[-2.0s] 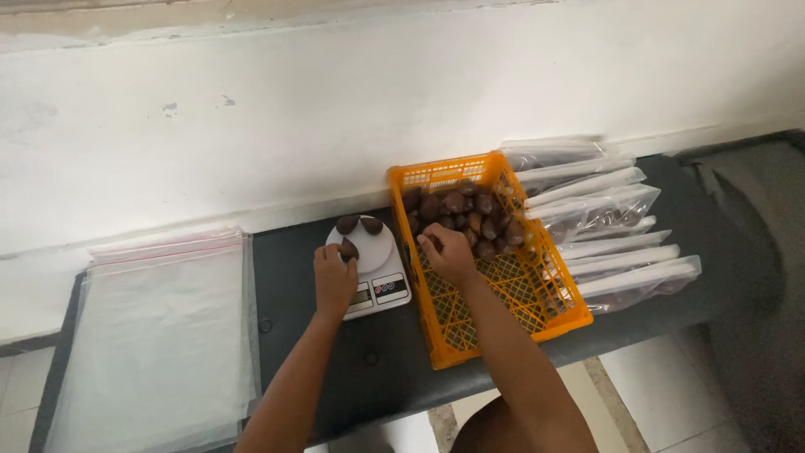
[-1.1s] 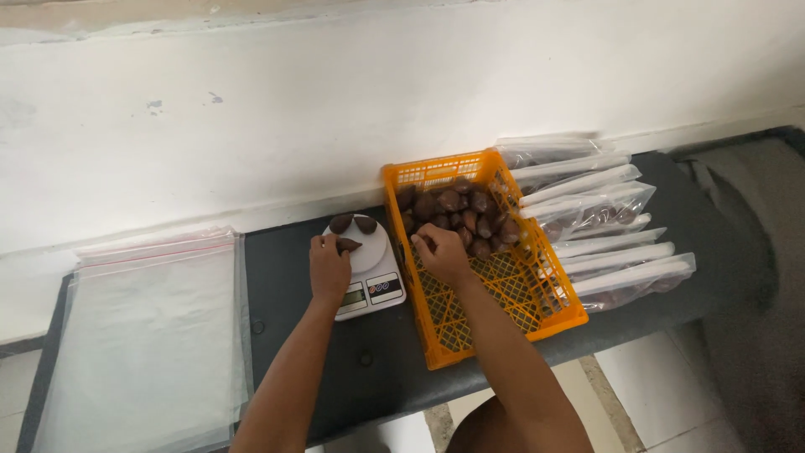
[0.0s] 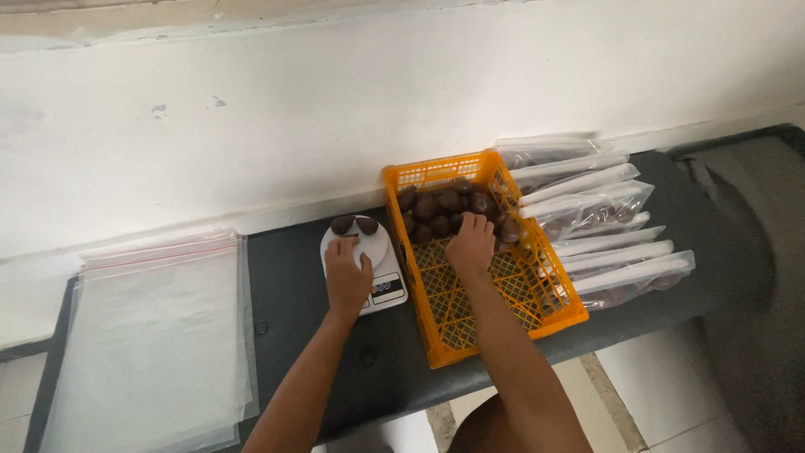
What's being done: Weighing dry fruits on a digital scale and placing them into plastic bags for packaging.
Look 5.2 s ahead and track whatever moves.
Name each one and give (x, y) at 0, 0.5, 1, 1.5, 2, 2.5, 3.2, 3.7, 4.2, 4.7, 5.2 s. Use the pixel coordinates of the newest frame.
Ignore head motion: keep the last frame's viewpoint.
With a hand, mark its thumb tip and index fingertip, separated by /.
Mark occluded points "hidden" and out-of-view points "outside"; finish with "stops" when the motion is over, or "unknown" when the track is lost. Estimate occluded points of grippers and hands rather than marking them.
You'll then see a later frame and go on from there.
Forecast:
dark brown teardrop-shaped fruit: hidden hidden (457, 223) (402, 252) (363, 255) (372, 247) stops
dark brown round fruit: hidden hidden hidden hidden hidden hidden hidden hidden (500, 246) (420, 262) (348, 274)
left hand: (361, 255)/(359, 242) (413, 291)/(416, 276) (384, 298)/(385, 283) (405, 261)/(397, 242) (366, 259)/(355, 254) (374, 261)/(359, 257) (382, 254)/(364, 251) (380, 272)/(365, 260) (353, 329)/(358, 320) (341, 324)/(334, 304) (340, 355)/(331, 315)
right hand: (459, 238)/(466, 219) (456, 246)/(466, 236) (448, 216)/(452, 209) (411, 245)/(409, 238) (409, 238)/(406, 237) (408, 235)/(404, 239) (409, 238)/(406, 241) (469, 229)/(476, 221) (472, 256)/(478, 248) (417, 254)/(410, 227) (359, 282)/(343, 268)

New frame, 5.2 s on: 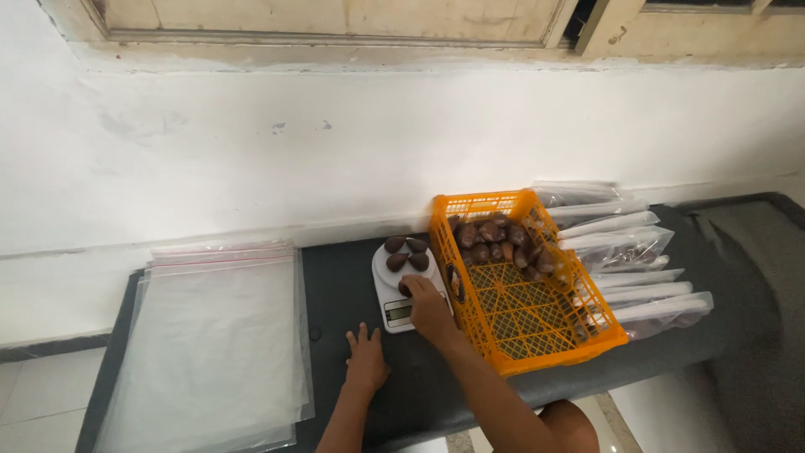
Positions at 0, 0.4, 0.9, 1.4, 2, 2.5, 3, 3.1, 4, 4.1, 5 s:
clear plastic zip bag: (214, 342) (214, 342) (214, 342) (214, 342) (214, 342) (214, 342) (214, 342) (211, 341) (188, 337) (158, 335) (245, 311)
left hand: (383, 367)/(375, 329) (386, 369)/(375, 330) (384, 367)/(375, 329) (386, 369)/(375, 330) (387, 371)/(375, 332) (388, 369)/(374, 332) (299, 345)/(287, 343) (293, 355)/(278, 352) (204, 299)/(211, 302) (199, 287)/(207, 300) (325, 280)/(343, 267)
right hand: (415, 295)/(401, 281) (410, 288)/(396, 280) (411, 311)/(403, 305) (406, 306)/(412, 278) (420, 272)/(426, 253) (453, 278)/(452, 279) (450, 277)/(448, 281) (450, 280)/(449, 281) (421, 286)/(428, 267) (376, 299)/(391, 251) (326, 372)/(329, 375)

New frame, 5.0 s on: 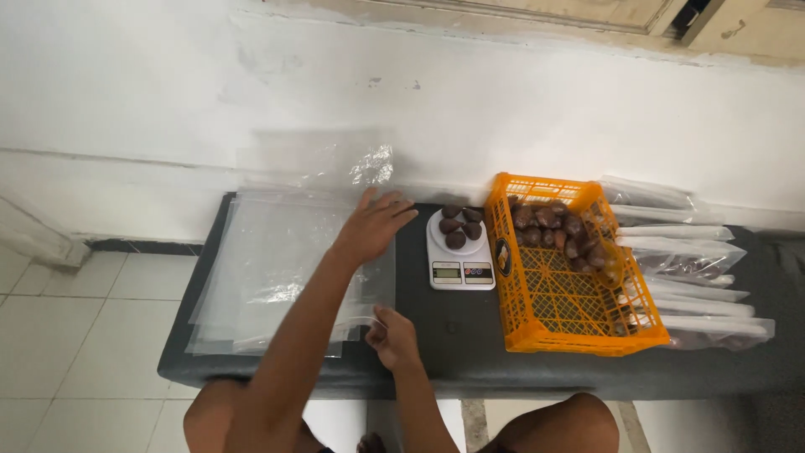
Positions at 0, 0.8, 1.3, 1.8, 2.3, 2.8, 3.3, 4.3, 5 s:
clear plastic zip bag: (321, 239) (340, 277) (346, 283) (344, 291) (337, 294) (338, 298) (342, 310) (371, 287) (374, 283)
left hand: (394, 224)/(411, 216) (313, 359)/(304, 335) (362, 347)/(362, 343) (366, 343)/(366, 341) (374, 347)/(375, 340) (380, 343)/(382, 345) (377, 342)/(381, 340) (318, 355)/(296, 343) (306, 344)/(301, 339)
right hand: (377, 309)/(378, 312) (400, 331)/(405, 315) (402, 344)/(409, 319) (394, 345)/(403, 329) (384, 345)/(389, 338) (396, 344)/(393, 336) (399, 337)/(407, 311) (443, 325)/(446, 325) (444, 326)/(447, 319)

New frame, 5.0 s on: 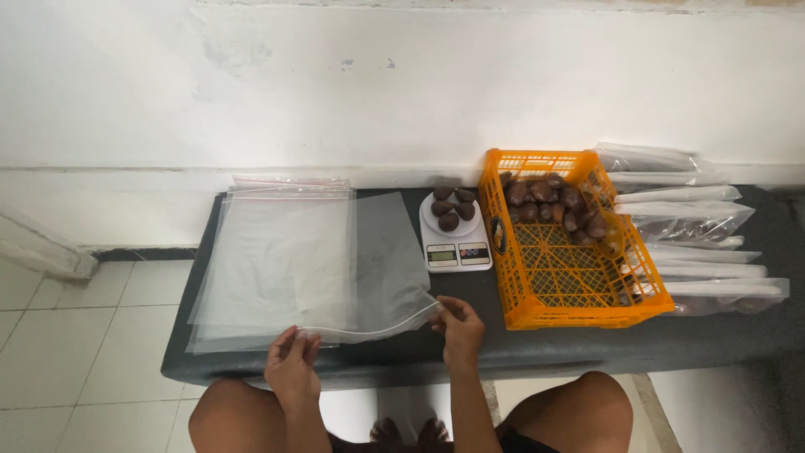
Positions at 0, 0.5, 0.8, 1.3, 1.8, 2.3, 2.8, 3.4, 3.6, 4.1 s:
clear plastic zip bag: (362, 267) (362, 265) (359, 281) (361, 287) (364, 275) (368, 288) (374, 297) (370, 280) (371, 281) (374, 297)
left hand: (301, 333)/(295, 329) (308, 330)/(310, 326) (299, 348)/(290, 364) (305, 339)/(303, 333) (296, 333)/(290, 326) (313, 337)/(309, 342) (311, 338)/(307, 332) (307, 326)/(298, 316) (303, 328)/(295, 322) (322, 336)/(315, 338)
right hand: (439, 306)/(441, 299) (431, 303)/(434, 292) (443, 311)/(439, 305) (432, 320)/(434, 301) (442, 304)/(446, 296) (443, 302)/(443, 298) (458, 300)/(460, 315) (456, 296)/(457, 287) stops

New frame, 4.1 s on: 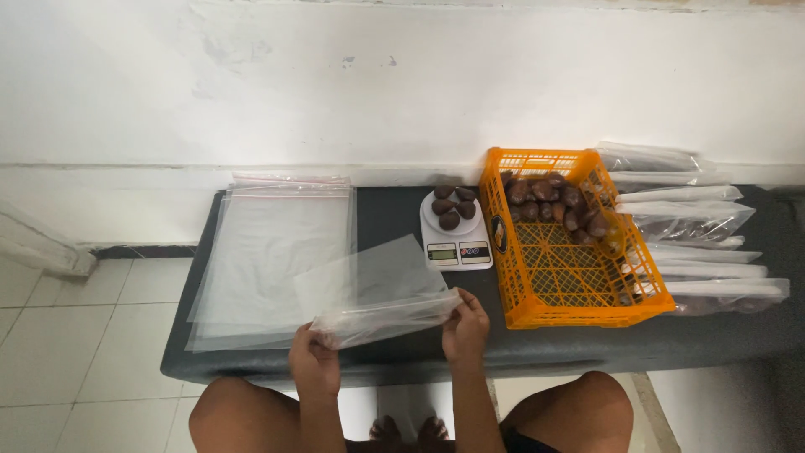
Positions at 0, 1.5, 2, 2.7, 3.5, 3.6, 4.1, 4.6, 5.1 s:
clear plastic zip bag: (375, 296) (379, 292) (383, 296) (387, 317) (383, 290) (385, 289) (387, 287) (395, 312) (393, 315)
left hand: (322, 335)/(315, 336) (300, 323)/(299, 309) (315, 328)/(305, 317) (310, 328)/(310, 331) (303, 321)/(298, 313) (306, 321)/(300, 314) (298, 322)/(292, 311) (332, 324)/(330, 335) (317, 329)/(316, 340)
right hand: (455, 299)/(458, 290) (461, 298)/(457, 283) (457, 298)/(463, 290) (470, 300)/(468, 304) (459, 290)/(462, 277) (462, 294)/(467, 281) (468, 294)/(470, 280) (469, 297)/(465, 296) (472, 305)/(476, 316)

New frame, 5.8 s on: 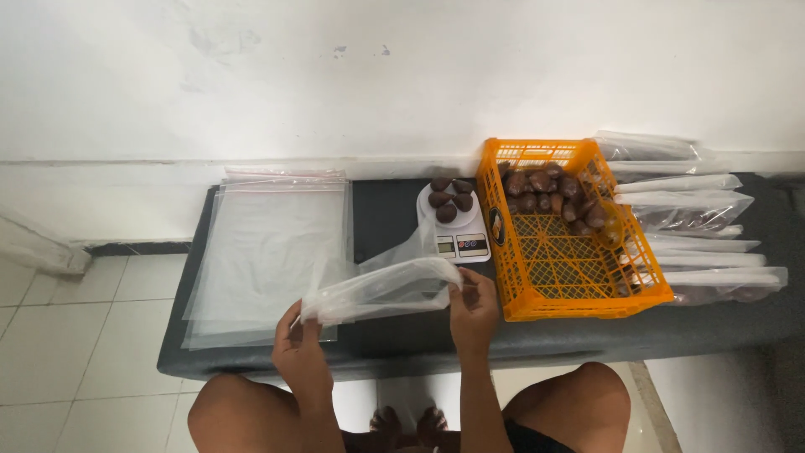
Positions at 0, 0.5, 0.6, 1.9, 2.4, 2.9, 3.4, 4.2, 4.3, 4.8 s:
clear plastic zip bag: (384, 284) (396, 303) (398, 304) (391, 307) (392, 285) (398, 306) (400, 316) (391, 298) (393, 292) (394, 279)
left hand: (311, 313)/(304, 303) (329, 324)/(322, 322) (330, 324)/(324, 321) (332, 317)/(322, 308) (315, 318)/(306, 296) (319, 326)/(314, 319) (321, 334)/(322, 333) (323, 313)/(322, 314) (316, 315)/(299, 302) (308, 318)/(301, 302)
right hand: (452, 284)/(461, 270) (465, 286)/(467, 277) (467, 287)/(467, 281) (456, 303)/(462, 291) (475, 282)/(478, 268) (474, 286)/(476, 273) (474, 288)/(483, 303) (464, 290)/(478, 272) (469, 289)/(478, 275) (479, 284)/(486, 274)

